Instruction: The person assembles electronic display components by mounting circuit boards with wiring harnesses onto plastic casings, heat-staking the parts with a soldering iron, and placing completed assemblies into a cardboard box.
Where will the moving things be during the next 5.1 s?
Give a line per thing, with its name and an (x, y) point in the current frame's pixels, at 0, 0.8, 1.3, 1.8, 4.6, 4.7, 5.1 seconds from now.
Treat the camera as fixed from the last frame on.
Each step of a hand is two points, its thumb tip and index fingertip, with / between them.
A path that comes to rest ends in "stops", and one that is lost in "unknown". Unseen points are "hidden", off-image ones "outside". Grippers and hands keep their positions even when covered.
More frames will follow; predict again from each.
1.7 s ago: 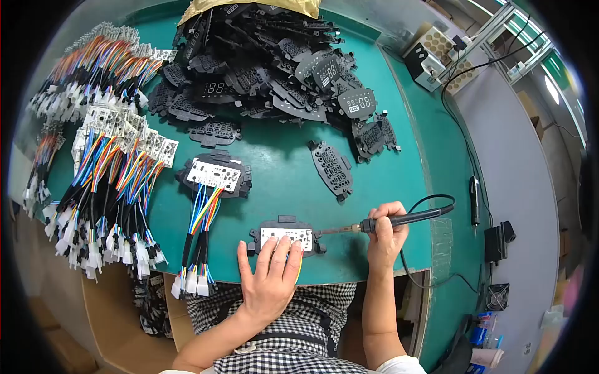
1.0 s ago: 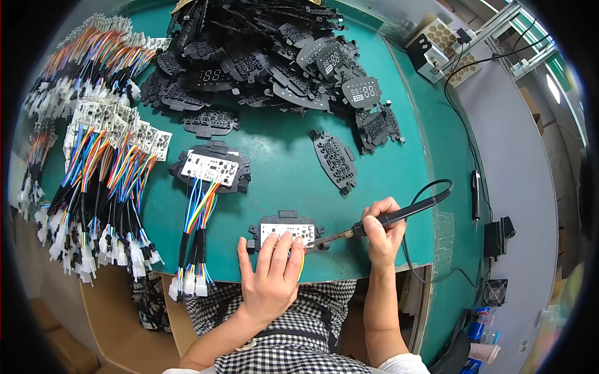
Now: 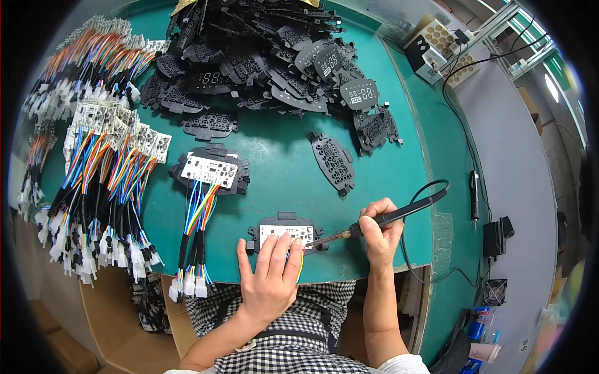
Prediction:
black soldering iron: hidden (379, 214) (369, 207) (368, 206) hidden hidden (340, 210)

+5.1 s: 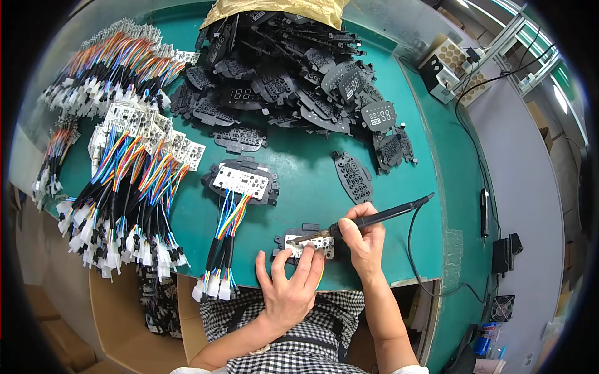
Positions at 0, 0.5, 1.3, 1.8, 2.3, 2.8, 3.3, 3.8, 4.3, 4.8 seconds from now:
black soldering iron: (360, 223) (383, 225) (363, 230) (363, 229) (363, 229) (380, 231) (431, 227) (438, 228) (425, 231) (390, 238)
black casing with wired white circuit board: (309, 246) (309, 246) (309, 246) (309, 246) (309, 246) (309, 246) (299, 240) (270, 206) (243, 173) (243, 173)
black plastic casing: (353, 178) (353, 178) (353, 178) (353, 178) (353, 178) (353, 178) (353, 178) (353, 178) (309, 255) (317, 249)
left hand: (309, 276)/(317, 256) (314, 281)/(305, 259) (284, 256)/(285, 247) (283, 255)/(285, 247) unknown
right hand: (341, 220)/(348, 220) (371, 216)/(374, 221) (344, 226)/(351, 228) (345, 228)/(351, 229) (344, 227)/(352, 228) (372, 223)/(376, 225) (441, 216)/(436, 224) (450, 221)/(440, 228) (436, 222)/(430, 225) (377, 233)/(383, 236)

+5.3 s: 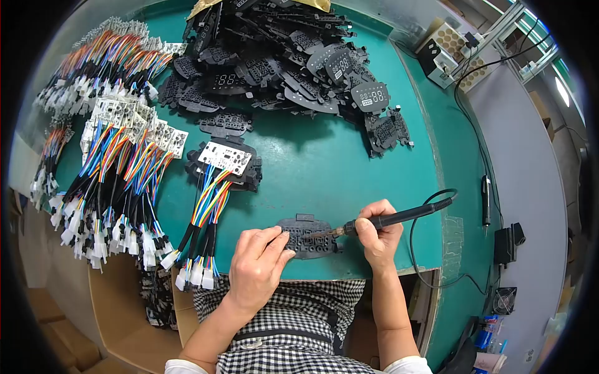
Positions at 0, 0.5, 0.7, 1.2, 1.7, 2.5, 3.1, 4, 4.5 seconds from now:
black soldering iron: (374, 223) (373, 222) (374, 225) (387, 217) (390, 210) (409, 209) (406, 212) (401, 221) (396, 229)
left hand: (289, 254)/(285, 236) (288, 254)/(284, 236) (288, 254)/(284, 237) (175, 262)/(165, 243) (94, 114)/(107, 100) (280, 258)/(294, 241) (283, 253)/(303, 239) (297, 261)/(302, 237) (327, 281)/(307, 242)
right hand: (355, 219)/(363, 219) (353, 219)/(361, 220) (353, 221)/(362, 222) (391, 202)/(391, 208) (395, 197)/(393, 204) (415, 196)/(410, 203) (411, 199)/(407, 206) (402, 209)/(401, 214) (385, 225)/(391, 225)

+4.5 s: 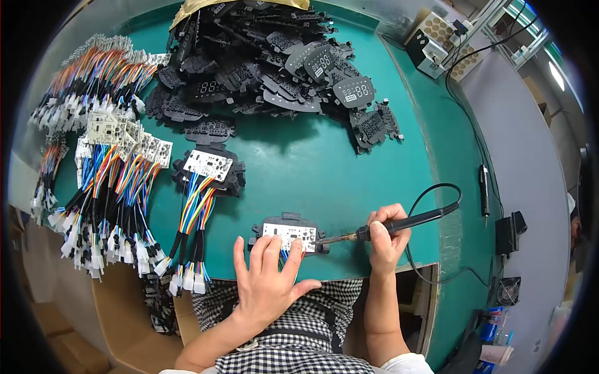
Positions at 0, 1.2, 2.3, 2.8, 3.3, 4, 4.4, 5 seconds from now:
black soldering iron: (384, 227) (379, 226) (381, 217) (367, 211) (366, 210) (367, 211) (369, 212) (355, 206)
left hand: (316, 282)/(292, 244) (296, 267)/(295, 244) (292, 262)/(295, 246) (293, 267)/(294, 243) (294, 267)/(295, 244) (291, 267)/(294, 245) (290, 267)/(294, 246) (288, 262)/(290, 248)
right hand: (372, 223)/(378, 222) (364, 222)/(373, 222) (373, 210)/(377, 212) (357, 203)/(363, 207) (357, 203)/(361, 206) (355, 204)/(360, 208) (357, 206)/(363, 208) (340, 198)/(345, 202)

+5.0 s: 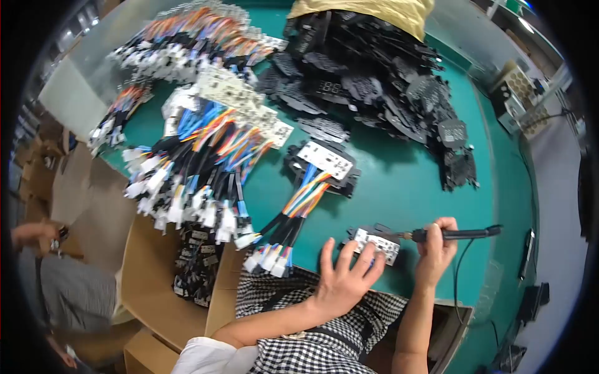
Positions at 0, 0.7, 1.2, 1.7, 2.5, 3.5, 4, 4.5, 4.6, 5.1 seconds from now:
black soldering iron: (442, 235) (427, 232) (428, 232) (427, 233) (441, 237) (429, 239) stops
left hand: (369, 269)/(376, 257) (368, 269)/(378, 257) (368, 270)/(378, 257) (367, 271)/(379, 257) (370, 296)/(379, 259) (354, 244)/(360, 238) stops
right hand: (433, 225)/(435, 229) (416, 224)/(421, 228) (416, 225)/(421, 227) (415, 226)/(420, 228) (439, 226)/(440, 230) (418, 231)/(421, 234) unknown

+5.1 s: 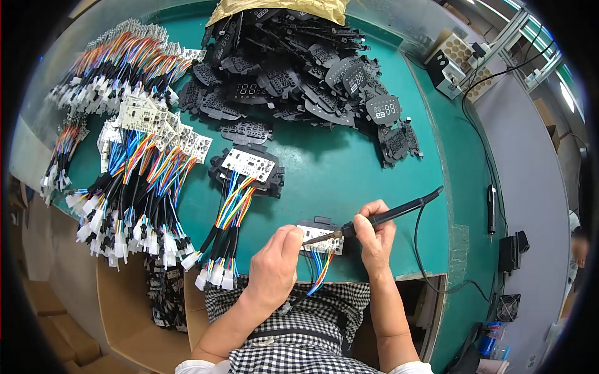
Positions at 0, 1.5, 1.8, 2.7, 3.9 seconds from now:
black soldering iron: (371, 222) (372, 235) (419, 223) (389, 228) (386, 230)
black plastic casing: (399, 143) (337, 239) (319, 247) stops
left hand: (294, 243)/(297, 235) (320, 249)/(332, 222) (317, 264)/(321, 245) (316, 261)/(300, 230) unknown
right hand: (355, 216)/(362, 218) (362, 258)/(365, 249) (416, 227)/(408, 220) (371, 227)/(379, 225) (367, 229)/(377, 227)

